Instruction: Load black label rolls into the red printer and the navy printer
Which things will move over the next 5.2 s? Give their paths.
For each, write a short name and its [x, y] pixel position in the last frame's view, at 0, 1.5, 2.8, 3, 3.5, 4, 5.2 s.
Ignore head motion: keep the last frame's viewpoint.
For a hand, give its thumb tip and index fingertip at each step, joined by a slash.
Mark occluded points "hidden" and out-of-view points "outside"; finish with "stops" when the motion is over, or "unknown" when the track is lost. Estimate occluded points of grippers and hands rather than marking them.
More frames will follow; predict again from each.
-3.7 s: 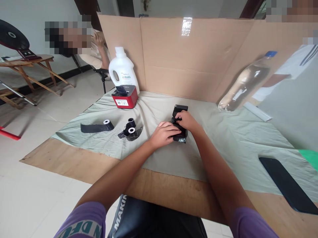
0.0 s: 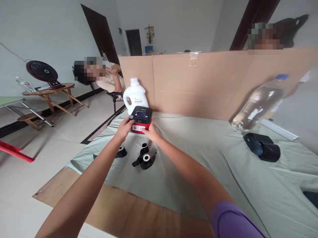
red label printer with black lid: [141, 120] [204, 153] [195, 152] [194, 149] [190, 148] [190, 149] [195, 150]
black label roll with white core: hidden hidden [195, 131] [154, 134] [139, 139] stops
left hand: [134, 120]/[135, 116] [188, 150]/[188, 148] [189, 155]/[189, 144] stops
right hand: [139, 128]/[146, 116] [209, 156]/[212, 141] [192, 136]/[192, 130] [154, 138]/[151, 127] [140, 142]/[135, 140] [145, 154]/[146, 156] [145, 152]/[148, 154]

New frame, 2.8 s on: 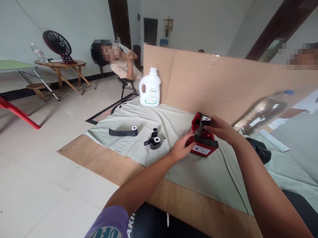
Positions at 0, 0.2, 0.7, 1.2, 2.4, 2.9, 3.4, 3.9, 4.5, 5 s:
black label roll with white core: [205, 124] [170, 120] [149, 125] stops
black label roll with dark core: [155, 132] [155, 132] [155, 132] [155, 132] [155, 132] [158, 129] [207, 131] [200, 134] hidden hidden
left hand: [195, 143]/[196, 134] [194, 144]/[196, 135] [196, 144]/[197, 135] [195, 145]/[196, 134] [194, 144]/[196, 135] [193, 143]/[196, 135] [193, 143]/[195, 135] [193, 144]/[195, 134] [208, 145]/[208, 142] [195, 132]/[192, 124]
right hand: [202, 127]/[202, 123] [171, 122]/[169, 113] [151, 127]/[146, 125] [157, 136]/[157, 139] [156, 135]/[158, 138] [159, 129]/[156, 126] [205, 127]/[198, 125] [199, 135]/[194, 131] [219, 124]/[216, 125] [214, 138]/[214, 129]

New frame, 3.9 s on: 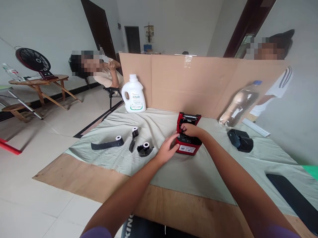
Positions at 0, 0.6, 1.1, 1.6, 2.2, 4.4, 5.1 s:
red label printer with black lid: [188, 139] [188, 139] [186, 141] [186, 140] [187, 140] [137, 115] [136, 116]
left hand: [178, 144]/[179, 134] [191, 143]/[192, 140] [179, 131]/[177, 124] [179, 130]/[178, 127] [180, 132]/[179, 127] [127, 107]/[128, 107] [197, 178]/[201, 166]
right hand: [185, 133]/[180, 131] [200, 121]/[198, 122] [198, 135]/[197, 126] [199, 133]/[197, 127] [198, 136]/[196, 126] [147, 123]/[150, 115] [232, 138]/[246, 134]

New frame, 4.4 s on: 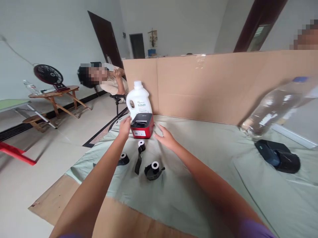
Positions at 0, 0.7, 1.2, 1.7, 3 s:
navy label printer: [276, 155] [272, 153] [205, 154] [203, 160] [202, 158]
left hand: [131, 119]/[133, 118] [226, 218]/[228, 196] [226, 222]/[226, 199] [220, 212]/[216, 207] [195, 156]/[193, 151]
right hand: [154, 136]/[157, 125] [263, 152]/[283, 148] [197, 155]/[215, 138] [201, 150]/[214, 139] [218, 156]/[215, 147]

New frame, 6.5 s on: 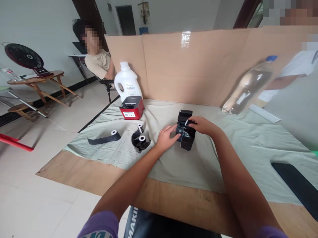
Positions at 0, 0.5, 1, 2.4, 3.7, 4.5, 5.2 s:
navy label printer: [185, 131] [185, 128] [185, 128] [185, 131] [190, 133] [250, 126] [247, 127]
left hand: [179, 134]/[178, 125] [180, 138]/[183, 129] [180, 138]/[184, 130] [180, 141]/[185, 140] [189, 128]/[182, 126] [248, 123]/[244, 123] [139, 112]/[138, 116]
right hand: [190, 124]/[186, 124] [183, 123]/[179, 119] [186, 124]/[181, 121] [187, 127]/[183, 121] unknown

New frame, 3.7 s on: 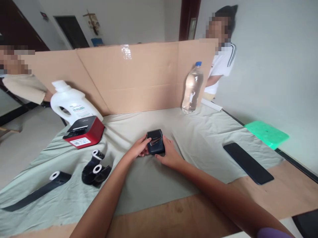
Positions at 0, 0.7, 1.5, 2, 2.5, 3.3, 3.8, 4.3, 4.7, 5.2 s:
red label printer with black lid: [84, 132] [84, 132] [84, 132] [84, 131] [115, 122] [143, 141] stops
navy label printer: [156, 142] [202, 119] stops
left hand: [152, 137]/[149, 136] [201, 117]/[199, 117] [79, 142]/[80, 147] [71, 134]/[74, 133] unknown

